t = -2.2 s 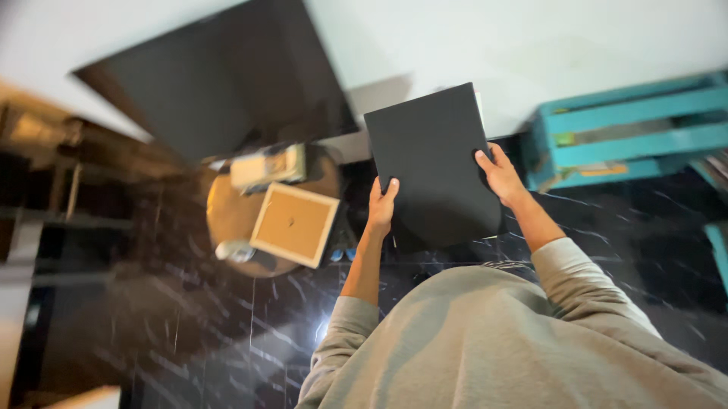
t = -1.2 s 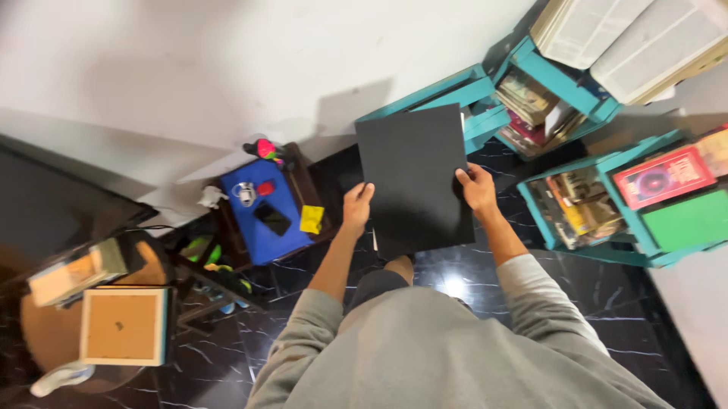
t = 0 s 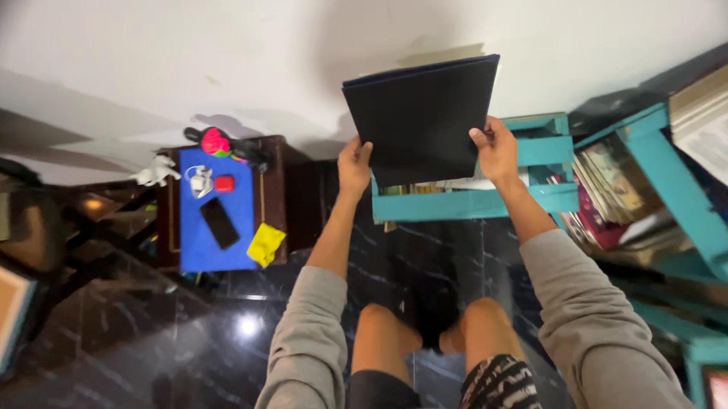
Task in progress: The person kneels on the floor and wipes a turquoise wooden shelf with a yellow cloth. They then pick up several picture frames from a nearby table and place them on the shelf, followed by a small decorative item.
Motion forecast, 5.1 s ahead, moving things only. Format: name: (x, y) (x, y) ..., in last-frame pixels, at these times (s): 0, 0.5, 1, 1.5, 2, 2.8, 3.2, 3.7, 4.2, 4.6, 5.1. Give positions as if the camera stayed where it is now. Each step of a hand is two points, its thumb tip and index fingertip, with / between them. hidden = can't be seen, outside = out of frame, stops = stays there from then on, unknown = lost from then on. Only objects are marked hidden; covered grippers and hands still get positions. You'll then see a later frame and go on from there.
large plain black picture frame: (422, 123) (408, 97) (412, 94) (412, 94) (408, 102) (420, 121) stops
left hand: (371, 142)/(369, 132) (367, 129)/(362, 117) (372, 129)/(366, 119) (366, 140)/(366, 134) (362, 151)/(365, 139) (408, 272)/(394, 245) outside outside outside outside outside/(91, 405)
right hand: (476, 128)/(480, 124) (455, 119)/(459, 110) (450, 123)/(451, 122) (444, 137)/(455, 123) (434, 157)/(453, 133) (424, 293)/(424, 233) (460, 399)/(443, 359) outside/(442, 390) (353, 375)/(365, 374) (197, 402)/(235, 393) (69, 330)/(86, 317)

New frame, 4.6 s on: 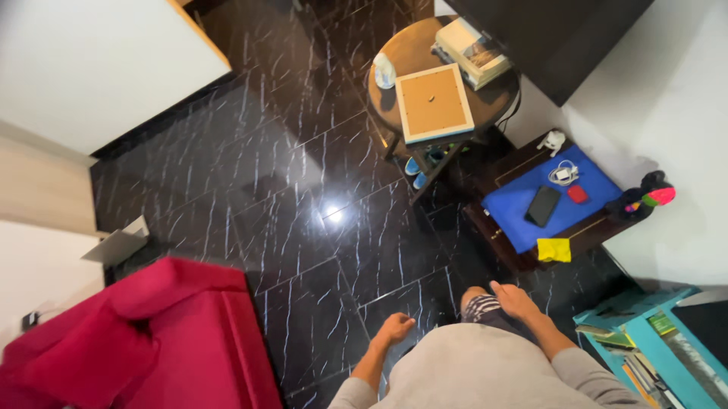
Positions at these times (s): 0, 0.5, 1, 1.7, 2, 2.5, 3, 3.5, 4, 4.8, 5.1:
cream-edged picture frame with brown backing: (433, 103) (433, 103) (434, 111) (435, 112) (441, 122) (520, 183) (621, 315) outside outside outside outside
left hand: (417, 318)/(414, 321) (416, 198)/(412, 201) (416, 129)/(405, 129) (408, 123)/(402, 122) (407, 137)/(403, 133) (457, 204)/(463, 189) (536, 298)/(556, 285) (577, 363)/(607, 362) outside outside outside
right hand: (492, 281)/(495, 299) (473, 172)/(477, 174) (460, 126)/(474, 115) (467, 124)/(473, 116) (472, 137)/(479, 127) (544, 231)/(560, 221) (607, 391)/(639, 396) outside outside outside outside

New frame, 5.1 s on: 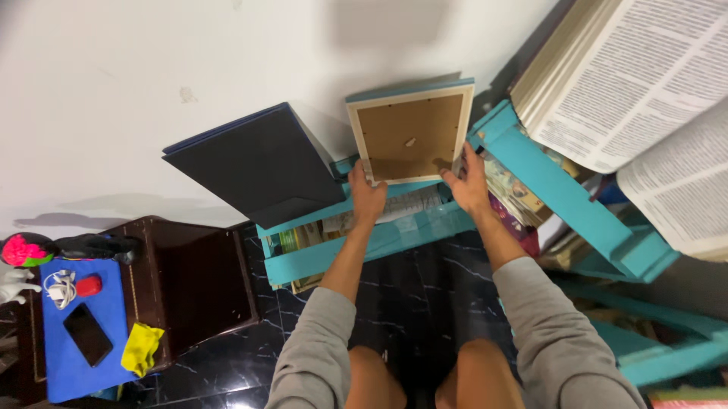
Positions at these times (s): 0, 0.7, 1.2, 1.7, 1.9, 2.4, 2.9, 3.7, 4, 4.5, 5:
left hand: (384, 182)/(359, 159) (385, 192)/(359, 166) (325, 324)/(318, 277) outside outside outside outside outside outside outside outside
right hand: (439, 169)/(463, 139) (420, 194)/(443, 156) (399, 347)/(416, 255) outside outside outside outside outside outside outside outside

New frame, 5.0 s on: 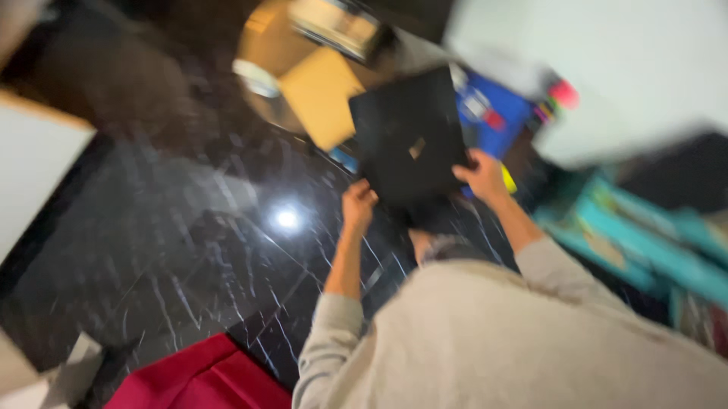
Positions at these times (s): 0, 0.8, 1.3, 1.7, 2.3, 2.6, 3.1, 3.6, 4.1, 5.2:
black picture frame with wire hanger: (412, 139) outside outside outside (715, 213) (713, 208) (719, 202) (714, 212) stops
left hand: (375, 191)/(368, 180) (597, 282)/(627, 259) outside/(721, 299) outside (660, 223)/(666, 190) (659, 216)/(664, 185) (672, 221)/(674, 187) outside (700, 337)/(702, 310) (444, 354)/(435, 347)
right hand: (455, 169)/(465, 157) outside outside outside outside (727, 237)/outside (715, 236)/outside outside outside (522, 314)/(517, 300)

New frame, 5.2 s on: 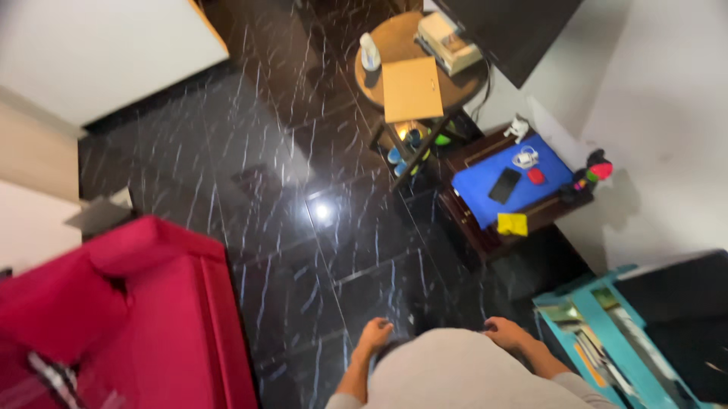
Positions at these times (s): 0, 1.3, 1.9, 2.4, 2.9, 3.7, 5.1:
tan board picture plaque: (412, 90) (419, 98) (441, 153) (499, 260) (575, 350) (622, 319) (613, 320)
left hand: (395, 322)/(390, 317) (398, 127)/(395, 130) (403, 139)/(403, 140) (461, 216)/(462, 214) (559, 313)/(551, 290) (589, 303)/(592, 275) (547, 336)/(553, 322)
right hand: (481, 333)/(483, 324) (425, 118)/(431, 126) (459, 170)/(466, 168) (529, 302)/(529, 303) (602, 393)/outside (652, 344)/(688, 356) (568, 371)/(583, 365)

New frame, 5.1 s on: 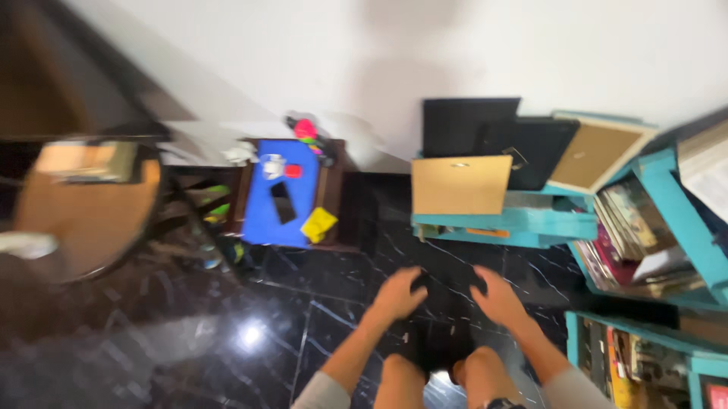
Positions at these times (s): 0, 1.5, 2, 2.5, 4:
small white decorative figurine: (27, 244) (27, 244) (27, 244) (27, 244) (102, 281)
left hand: (426, 290)/(420, 270) outside outside (63, 306)/(66, 303) (89, 290)/(87, 272)
right hand: (472, 288)/(474, 269) (336, 345)/(341, 338) (221, 333)/(227, 323) (93, 274)/(93, 266) (112, 287)/(124, 261)

